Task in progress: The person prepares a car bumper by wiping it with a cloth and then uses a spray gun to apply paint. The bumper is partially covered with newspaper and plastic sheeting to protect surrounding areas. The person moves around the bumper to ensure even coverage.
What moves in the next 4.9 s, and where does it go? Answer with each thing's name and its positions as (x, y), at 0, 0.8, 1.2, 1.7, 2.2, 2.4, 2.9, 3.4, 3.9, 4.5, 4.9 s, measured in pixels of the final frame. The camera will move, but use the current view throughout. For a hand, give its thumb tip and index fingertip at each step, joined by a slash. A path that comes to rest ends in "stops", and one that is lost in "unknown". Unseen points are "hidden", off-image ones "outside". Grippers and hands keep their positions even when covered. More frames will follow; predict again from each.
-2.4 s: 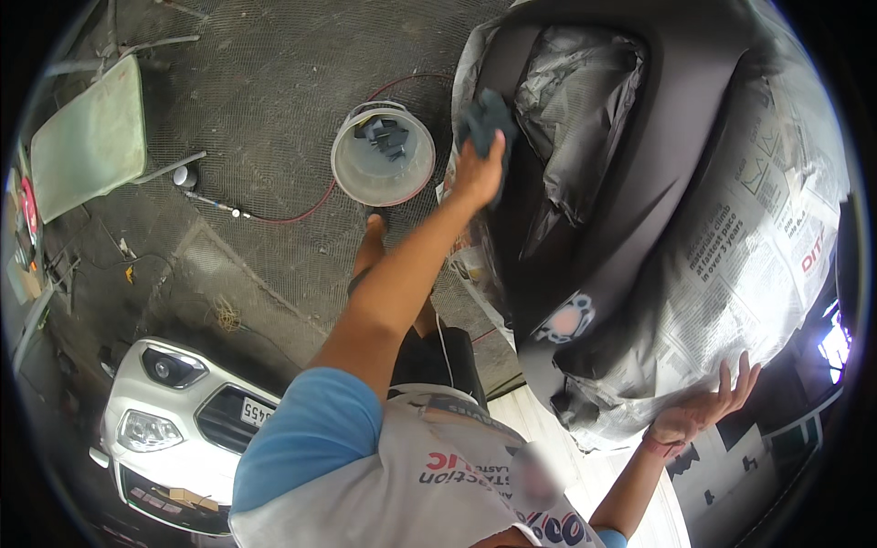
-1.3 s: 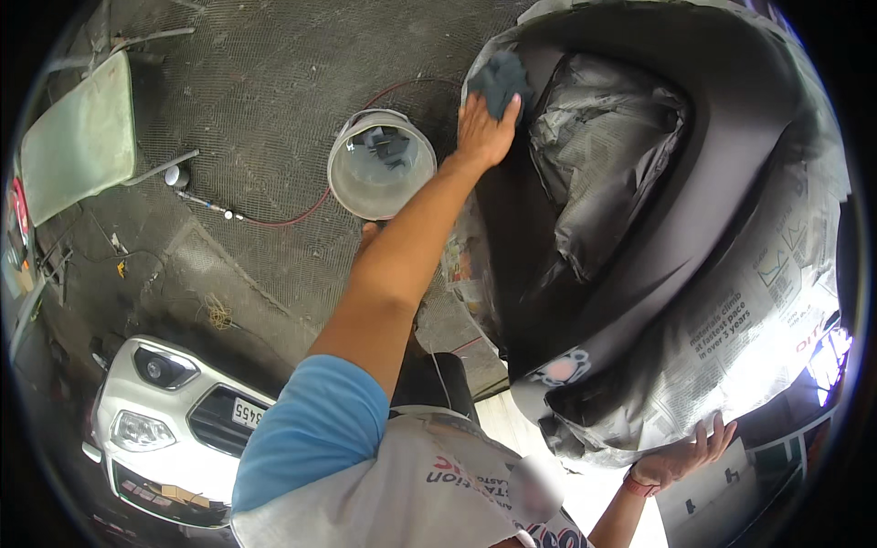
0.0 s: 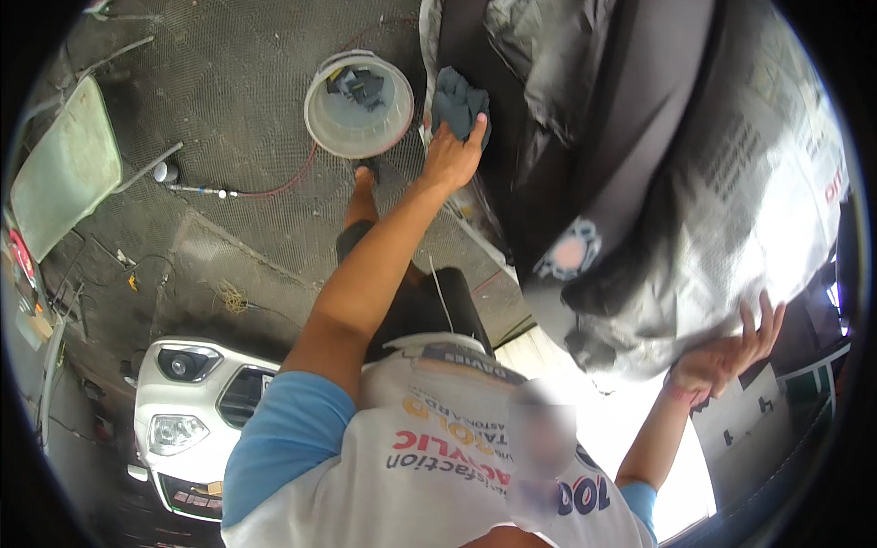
dark grey-blue cloth: (459, 103) (517, 265) (530, 270) (535, 361) (555, 239) (619, 180) (632, 71) outside outside outside outside
left hand: (483, 120)/(466, 113) (535, 292)/(515, 251) (532, 305)/(534, 279) (530, 365)/(536, 342) (244, 276)/(245, 257) (200, 294)/(206, 289) (163, 272)/(169, 265) (135, 202)/(144, 204) (92, 104)/(100, 107) unknown
right hand: (717, 406)/(747, 298) (698, 436)/(741, 362) (593, 467)/(617, 414) (524, 372)/(545, 349) (553, 259)/(571, 241) (568, 214)/(584, 169) (593, 100)/(610, 42) outside outside outside outside

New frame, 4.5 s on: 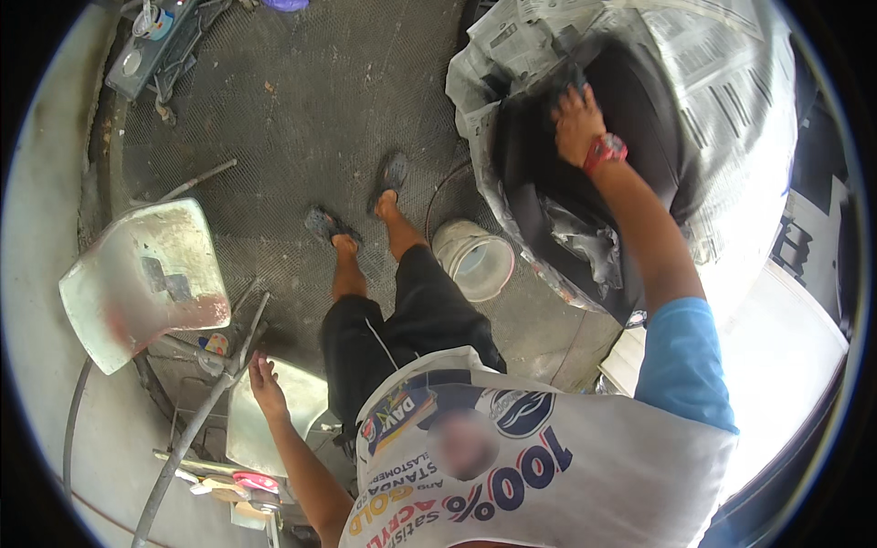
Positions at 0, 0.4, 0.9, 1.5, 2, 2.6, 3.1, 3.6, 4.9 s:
dark grey-blue cloth: (570, 90) (507, 154) (494, 127) (449, 257) (468, 338) (481, 381) (552, 411) (771, 285) hidden
metal spray gun with paint cup: (359, 361) (359, 361) (359, 361) (359, 361) (359, 361) (359, 361) (359, 361) (359, 361) (331, 350)
red air hose: (447, 318) (447, 318) (447, 318) (447, 318) (447, 318) (447, 318) (447, 318) (447, 318) (408, 274)
left hand: (263, 358)/(260, 349) (325, 366)/(319, 360) (309, 327)/(301, 322) (223, 244)/(221, 239) (409, 264)/(393, 232) (501, 382)/(480, 363) (579, 401)/(562, 398) (792, 297)/(783, 281) (441, 340)/(447, 330)
right hand: (563, 130)/(556, 109) (508, 194)/(498, 176) (485, 156)/(486, 144) (459, 257)/(464, 246) (485, 346)/(477, 333) (503, 389)/(486, 362) (501, 416)/(495, 406) (377, 399)/(367, 400) (349, 348)/(344, 342)

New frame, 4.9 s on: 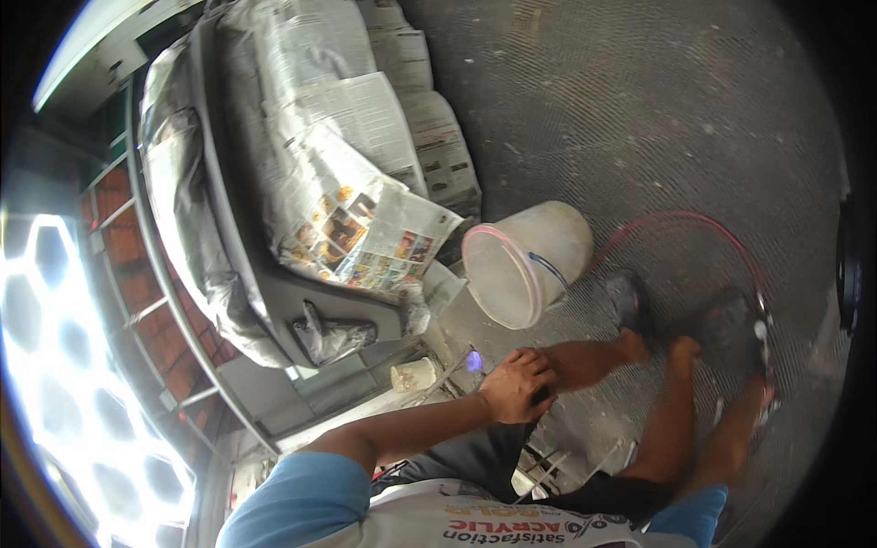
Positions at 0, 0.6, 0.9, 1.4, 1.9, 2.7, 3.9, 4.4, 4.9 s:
metal spray gun with paint cup: (765, 404) hidden hidden hidden hidden hidden (294, 124) (369, 209) (281, 353)
red air hose: (706, 222) (674, 344) (658, 385) (645, 218) (629, 320) hidden outside (381, 19) outside
white plastic bucket: (523, 263) (523, 263) (523, 263) (523, 263) (523, 263) (523, 263) (551, 315) (673, 404) (666, 408)
left hand: (548, 399)/(554, 373) (507, 439)/(509, 412) (504, 415)/(521, 392) (507, 322)/(510, 299) (376, 451)/(381, 435) unknown

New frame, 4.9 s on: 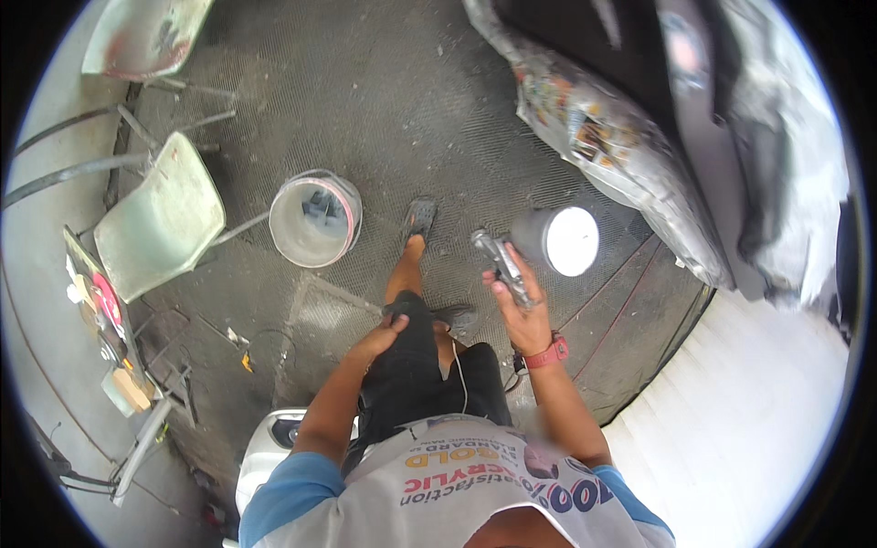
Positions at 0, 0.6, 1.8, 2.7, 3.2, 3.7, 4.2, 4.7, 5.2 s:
metal spray gun with paint cup: (528, 253) (624, 423) (724, 349) (672, 442) (659, 447) (674, 450) (682, 422) (712, 388) (724, 373)
red air hose: (610, 322) (658, 457) (700, 436) (648, 480) (634, 487) (639, 495) (664, 454) (728, 342) (732, 339)
left hand: (410, 317)/(394, 315) (560, 328)/(560, 320) (628, 323)/(617, 318) (623, 394)/(615, 388) (620, 410)/(613, 404) (629, 407)/(623, 402) (748, 311)/(759, 288) unknown
right hand: (493, 284)/(504, 246) (606, 444)/(611, 416) (705, 391)/(710, 357) (656, 462)/(661, 445) (643, 467)/(646, 449) (659, 469)/(666, 444) (674, 434)/(677, 413) (711, 396)/(706, 378) (723, 377)/(718, 361)

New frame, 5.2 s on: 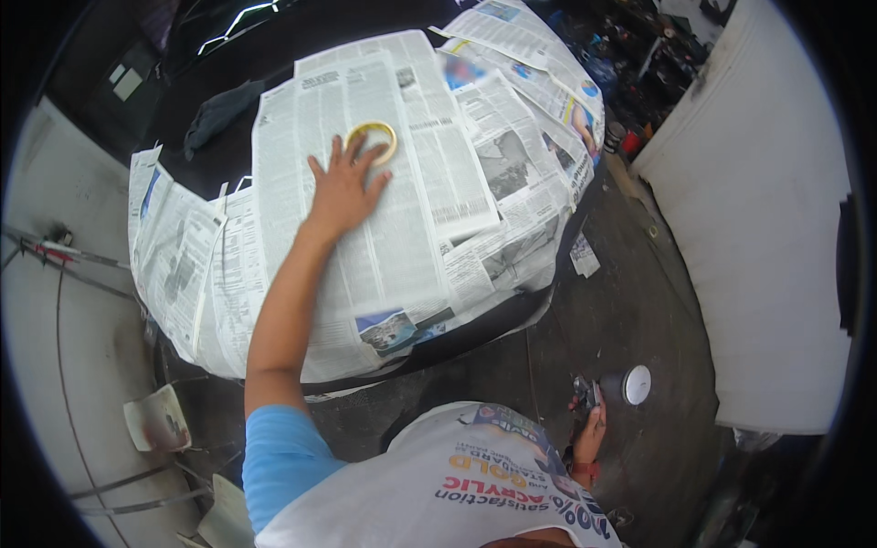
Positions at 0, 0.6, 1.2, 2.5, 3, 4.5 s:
metal spray gun with paint cup: (612, 390) (623, 407) (662, 393) (586, 395) (570, 405) (583, 404)
red air hose: (572, 363) (580, 349) (601, 381) (551, 451) (539, 457) (536, 443)
loose newspaper sheet: (349, 192) (331, 118) hidden hidden hidden hidden
left hand: (383, 176)/(378, 146) (423, 77)/(402, 42) (483, 450)/(477, 430) (468, 332)/(430, 323) (415, 372)/(389, 356) (407, 347)/(409, 334)
right hand: (599, 406)/(593, 388) (604, 422)/(609, 402) (647, 405)/(650, 389) (580, 419)/(571, 391) (564, 434)/(554, 407) (579, 430)/(570, 401)

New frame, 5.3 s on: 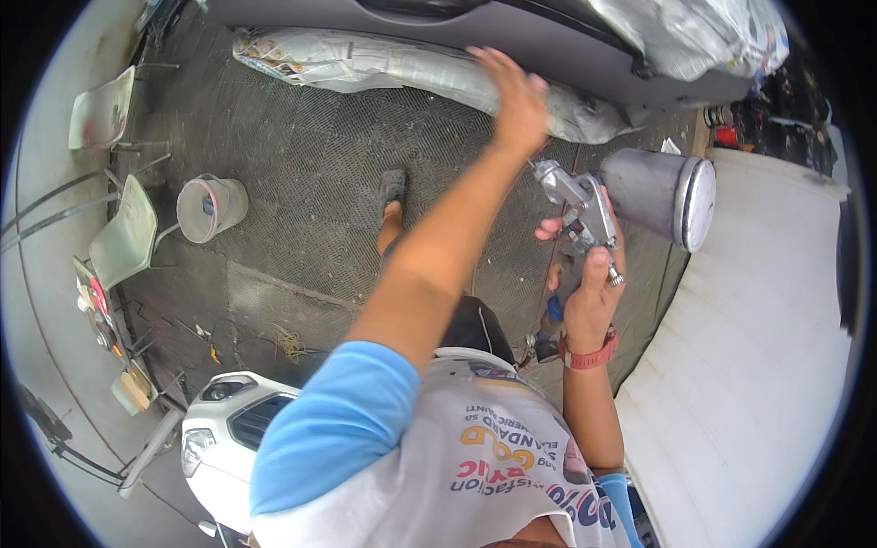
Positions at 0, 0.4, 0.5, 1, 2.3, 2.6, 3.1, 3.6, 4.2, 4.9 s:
metal spray gun with paint cup: (617, 201) (594, 178) (555, 153) (583, 135) (643, 180) (655, 196) (645, 198) (541, 113) (424, 67) (353, 20)
red air hose: (548, 274) (453, 223) (423, 209) (430, 218) (558, 272) (564, 287) (557, 335) (540, 316) (495, 271) (378, 178)
left hand: (542, 80)/(490, 44) (372, 27)/(373, 45) (299, 23)/(319, 30) (539, 139)/(534, 89) (515, 110)/(520, 61) (478, 30)/outside (381, 22)/(337, 3) (470, 78)/(491, 33) (322, 16)/outside (370, 86)/(377, 27)
right hand: (602, 244)/(595, 192) (564, 226)/(562, 172) (520, 205)/(524, 151) (542, 191)/(551, 132) (616, 233)/(606, 171) (631, 245)/(622, 182) (618, 248)/(611, 188) (485, 149)/(510, 104) (359, 118)/(397, 71) (292, 84)/(336, 33)

